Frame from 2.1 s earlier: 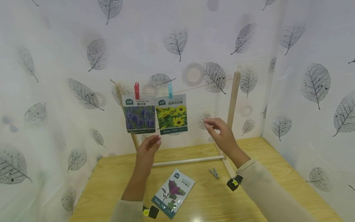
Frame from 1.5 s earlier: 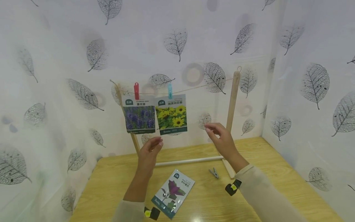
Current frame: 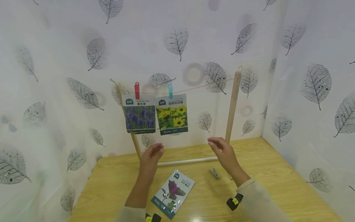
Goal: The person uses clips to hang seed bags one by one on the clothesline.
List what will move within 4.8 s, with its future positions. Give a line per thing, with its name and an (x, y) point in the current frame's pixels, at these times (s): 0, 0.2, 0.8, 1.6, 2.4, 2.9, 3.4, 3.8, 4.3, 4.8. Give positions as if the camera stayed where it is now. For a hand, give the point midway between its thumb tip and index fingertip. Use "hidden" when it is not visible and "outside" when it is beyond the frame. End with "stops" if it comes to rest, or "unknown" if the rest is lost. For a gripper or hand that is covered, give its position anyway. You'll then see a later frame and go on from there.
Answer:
left hand: (162, 147) (162, 149) (163, 152) (164, 158) (164, 163) (165, 170) (165, 173) (166, 177) (168, 182) (169, 185)
right hand: (209, 142) (209, 144) (209, 148) (210, 154) (210, 158) (212, 162) (213, 166) (213, 167) (212, 170) (210, 173)

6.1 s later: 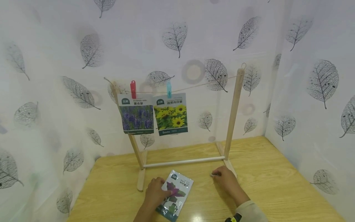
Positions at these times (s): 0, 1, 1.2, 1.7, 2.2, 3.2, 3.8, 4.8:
seed packet with purple leaf picture: (174, 195) (173, 195) (172, 194) (173, 193) (174, 191) (177, 189) (178, 187) (180, 182)
left hand: (169, 189) (166, 189) (165, 188) (166, 186) (167, 187) (169, 184) (169, 182) (169, 179)
right hand: (212, 177) (212, 176) (213, 176) (212, 174) (212, 171) (211, 169) (212, 167) (213, 163)

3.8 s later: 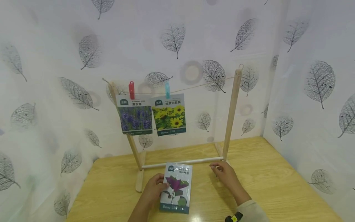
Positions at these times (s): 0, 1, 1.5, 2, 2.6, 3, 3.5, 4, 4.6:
seed packet with purple leaf picture: (176, 187) (178, 182) (179, 181) (179, 180) (180, 179) (180, 177) (181, 175) (182, 173) (183, 171)
gray clothespin: (215, 171) (216, 169) (216, 168) (215, 167) (216, 164) (217, 162) (217, 158) (218, 155) (218, 150)
left hand: (168, 183) (168, 180) (168, 179) (168, 178) (169, 178) (169, 175) (170, 173) (171, 172) (173, 169)
right hand: (211, 167) (211, 163) (212, 162) (212, 161) (213, 158) (213, 156) (214, 153) (214, 149) (215, 146)

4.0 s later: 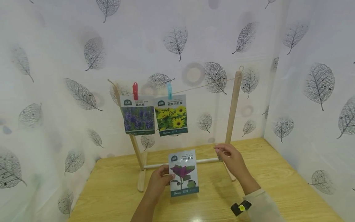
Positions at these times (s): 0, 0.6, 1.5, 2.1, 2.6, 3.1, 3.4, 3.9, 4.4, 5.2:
seed packet with purple leaf picture: (184, 173) (185, 171) (187, 167) (188, 164) (188, 162) (189, 160) (189, 159) (189, 158) (190, 155) (190, 151)
gray clothespin: (219, 155) (220, 151) (219, 145) (218, 139) (217, 135) (218, 129) (219, 125) (219, 120) (219, 115) (218, 106)
left hand: (173, 172) (175, 169) (177, 165) (178, 163) (178, 161) (178, 159) (178, 158) (178, 157) (178, 155) (178, 151)
right hand: (216, 149) (217, 146) (217, 140) (217, 134) (216, 130) (217, 125) (218, 121) (218, 115) (218, 110) (216, 102)

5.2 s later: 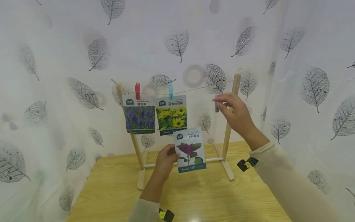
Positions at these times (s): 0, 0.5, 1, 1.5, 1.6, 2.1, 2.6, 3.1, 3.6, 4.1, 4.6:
seed packet with purple leaf picture: (190, 150) (191, 148) (192, 146) (193, 143) (194, 143) (196, 140) (198, 136) (199, 137) (199, 134) (201, 130) (202, 127)
gray clothespin: (217, 106) (215, 102) (214, 99) (212, 94) (211, 93) (211, 89) (209, 84) (206, 81) stops
left hand: (178, 150) (179, 148) (181, 145) (182, 143) (183, 141) (184, 138) (186, 135) (187, 135) (188, 132) (189, 128) (190, 126)
right hand: (215, 102) (213, 98) (212, 95) (210, 90) (210, 89) (208, 85) (208, 79) (207, 76) (206, 75) (205, 75) (204, 77)

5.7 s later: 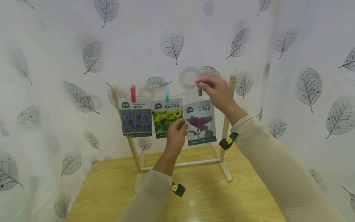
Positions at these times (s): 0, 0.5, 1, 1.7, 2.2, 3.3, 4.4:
seed packet with purple leaf picture: (200, 123) (200, 120) (199, 119) (200, 119) (199, 117) (199, 115) (197, 114)
right hand: (199, 82) (197, 84) (197, 85) (197, 86) (197, 86) (195, 88) (198, 86)

